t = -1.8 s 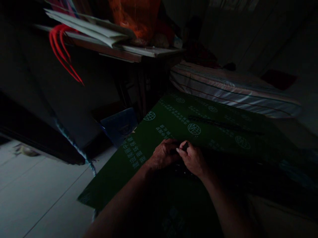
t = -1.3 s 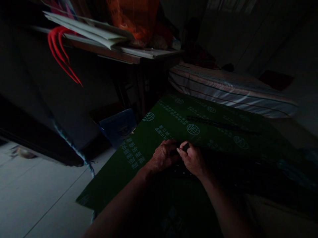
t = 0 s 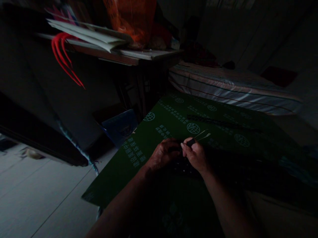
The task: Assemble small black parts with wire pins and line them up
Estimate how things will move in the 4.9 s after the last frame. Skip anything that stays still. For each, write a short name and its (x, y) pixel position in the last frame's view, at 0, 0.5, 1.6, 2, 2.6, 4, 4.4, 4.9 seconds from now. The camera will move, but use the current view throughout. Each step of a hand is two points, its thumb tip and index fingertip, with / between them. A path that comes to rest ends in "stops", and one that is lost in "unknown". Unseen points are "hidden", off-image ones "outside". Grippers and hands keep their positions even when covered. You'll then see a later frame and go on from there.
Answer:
wire keycap puller with dark handle: (191, 143) (190, 143) (187, 150) (184, 150) (184, 148) hidden hidden hidden
small black keycap: hidden hidden (177, 142) (177, 142) (178, 142) (191, 123) (189, 121) (189, 121)
left hand: (178, 153)/(182, 148) (178, 152)/(180, 148) (176, 146)/(177, 142) (177, 146)/(178, 142) (178, 146)/(178, 142) (171, 140)/(170, 140) stops
right hand: (183, 144)/(184, 147) (182, 145)/(182, 145) (183, 145)/(176, 142) (179, 147)/(174, 142) (179, 147)/(176, 144) (191, 126)/(190, 123) (189, 124)/(188, 122) (188, 124)/(187, 122)

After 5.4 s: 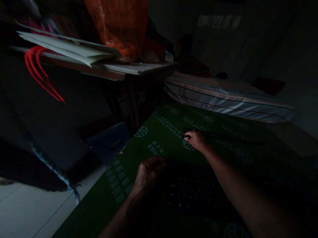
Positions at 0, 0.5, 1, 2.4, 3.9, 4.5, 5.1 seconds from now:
wire keycap puller with dark handle: hidden hidden hidden (215, 164) (187, 175) (186, 175) (191, 173)
left hand: (168, 164)/(167, 163) (167, 164)/(167, 163) (167, 165)/(167, 164) (169, 169)/(169, 166) (171, 172)/(173, 167) (180, 182)/(186, 176) (183, 181)/(187, 176)
right hand: (185, 139)/(184, 136) (185, 138)/(184, 135) (185, 138)/(184, 135) (202, 162)/(202, 164) (176, 177)/(180, 181) (181, 174)/(180, 174) (184, 172)/(187, 174)

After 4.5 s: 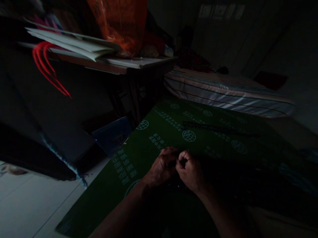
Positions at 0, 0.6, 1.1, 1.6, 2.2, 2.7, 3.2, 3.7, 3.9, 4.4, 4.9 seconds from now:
wire keycap puller with dark handle: (183, 162) (188, 160) (189, 159) (193, 157) (185, 163) (183, 164) (182, 166) hidden hidden hidden (193, 135)
small black keycap: hidden hidden hidden hidden (174, 157) (174, 158) (174, 158) (192, 135) (191, 133) (190, 131) (189, 130)
left hand: (178, 168)/(184, 163) (181, 167)/(185, 163) (178, 162)/(181, 162) (176, 163)/(178, 159) (177, 161)/(174, 158) (177, 163)/(174, 160) (177, 162)/(174, 159) (175, 158)/(174, 158) stops
right hand: (179, 161)/(178, 161) (182, 159)/(185, 161) (179, 158)/(183, 162) (182, 155)/(183, 156) (180, 163)/(174, 157) (179, 163)/(172, 159) (178, 163)/(172, 161) (194, 138)/(192, 137) (193, 136)/(192, 136) (190, 133)/(190, 134) (192, 132)/(188, 129)

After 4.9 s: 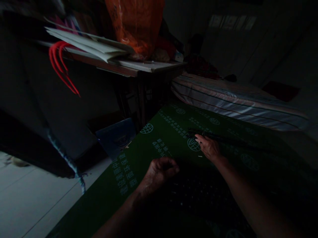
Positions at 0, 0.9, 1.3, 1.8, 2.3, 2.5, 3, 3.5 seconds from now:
wire keycap puller with dark handle: (200, 143) (200, 142) (200, 141) (204, 138) (201, 139) stops

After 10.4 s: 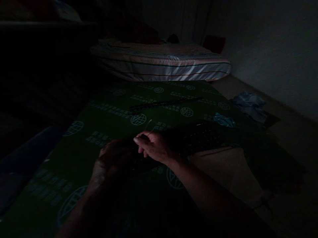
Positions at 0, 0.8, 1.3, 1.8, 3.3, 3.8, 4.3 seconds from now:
wire keycap puller with dark handle: (144, 138) (132, 145) (125, 147) (129, 148) (127, 149) (130, 147) (128, 158)
small black keycap: hidden hidden hidden hidden hidden (119, 150) (113, 153)
left hand: (130, 153)/(131, 150) (127, 160)/(131, 154) (128, 161)/(130, 153) (126, 157)/(130, 152) (118, 155)/(120, 149) (117, 153)/(116, 151) (114, 154)/(114, 154)
right hand: (134, 140)/(133, 141) (122, 150)/(124, 151) (119, 153)/(120, 155) (121, 152)/(124, 149) (113, 154)/(113, 154) (119, 148)/(114, 149) (120, 156)/(114, 160)

